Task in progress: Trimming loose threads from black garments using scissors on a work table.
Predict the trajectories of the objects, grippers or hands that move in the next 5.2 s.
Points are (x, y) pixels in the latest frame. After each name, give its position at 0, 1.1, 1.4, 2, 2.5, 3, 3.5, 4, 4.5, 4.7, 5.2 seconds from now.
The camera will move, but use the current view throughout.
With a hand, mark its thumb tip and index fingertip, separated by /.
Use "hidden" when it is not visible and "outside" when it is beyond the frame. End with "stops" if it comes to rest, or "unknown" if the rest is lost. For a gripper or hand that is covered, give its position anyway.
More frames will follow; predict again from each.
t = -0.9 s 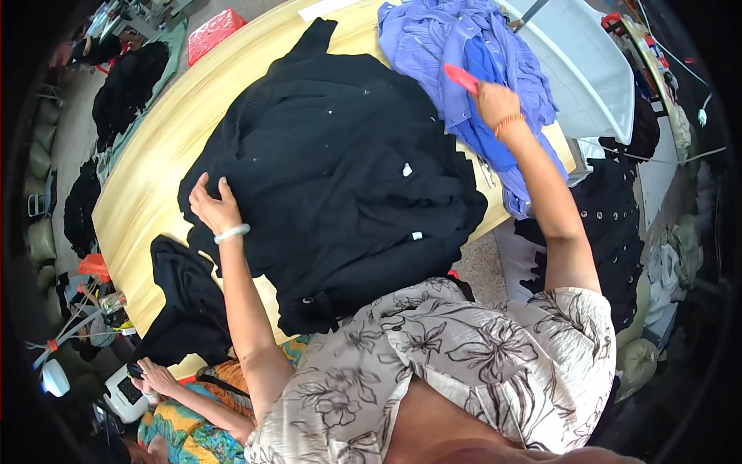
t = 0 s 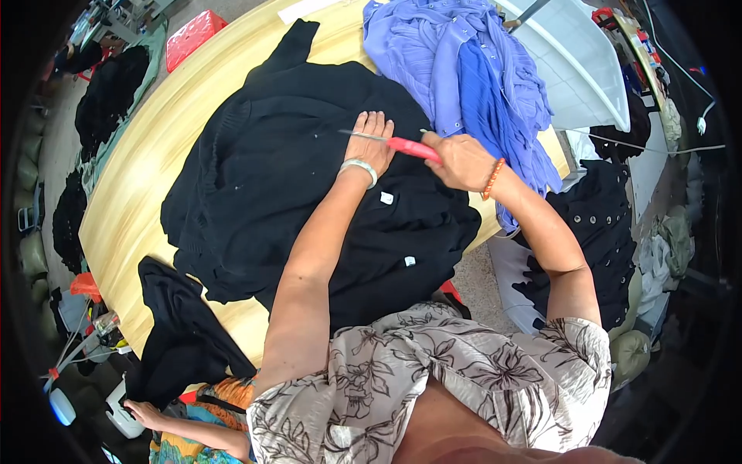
red air blow gun with metal nozzle: (410, 147) (333, 184) (281, 221) (296, 186) (274, 247) (318, 202) (396, 212) hidden hidden hidden (479, 212)
black buttoned cardigan: (307, 162) (307, 162) (307, 162) (307, 162) (307, 162) (312, 172) (332, 157) (294, 193) (298, 152) (305, 274) (299, 208)
left hand: (394, 147)/(389, 120) (296, 188)/(256, 162) (225, 211)/(211, 196) (236, 203)/(224, 188) (216, 219)/(200, 211) (228, 219)/(220, 204) (235, 131)/(234, 115) (283, 456)/(278, 460) unknown
right hand: (431, 160)/(432, 146) (359, 194)/(351, 175) (311, 220)/(308, 206) (319, 193)/(316, 180) (305, 239)/(302, 225) (345, 214)/(348, 199) (414, 222)/(411, 208) (323, 253)/(307, 244) (584, 169)/(576, 163) (580, 237)/(571, 232) (484, 231)/(491, 221)

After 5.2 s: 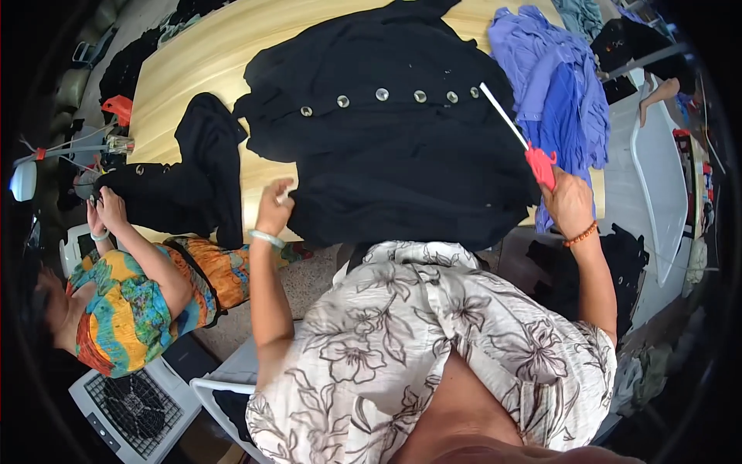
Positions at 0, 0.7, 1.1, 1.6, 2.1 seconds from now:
red air blow gun with metal nozzle: (540, 165) (429, 87) (457, 49) (412, 99) (486, 128)
black buttoned cardigan: (383, 110) (358, 103) (352, 92) (356, 101) (351, 117)
left hand: (289, 195)/(290, 181) (276, 60)/(283, 62) (232, 46)/(239, 49) (275, 165)/(271, 157) (281, 223)/(280, 215)
right hand: (540, 181)/(547, 178) (431, 116)/(444, 95) (458, 71)/(468, 64) (422, 119)/(425, 105) (484, 155)/(484, 140)

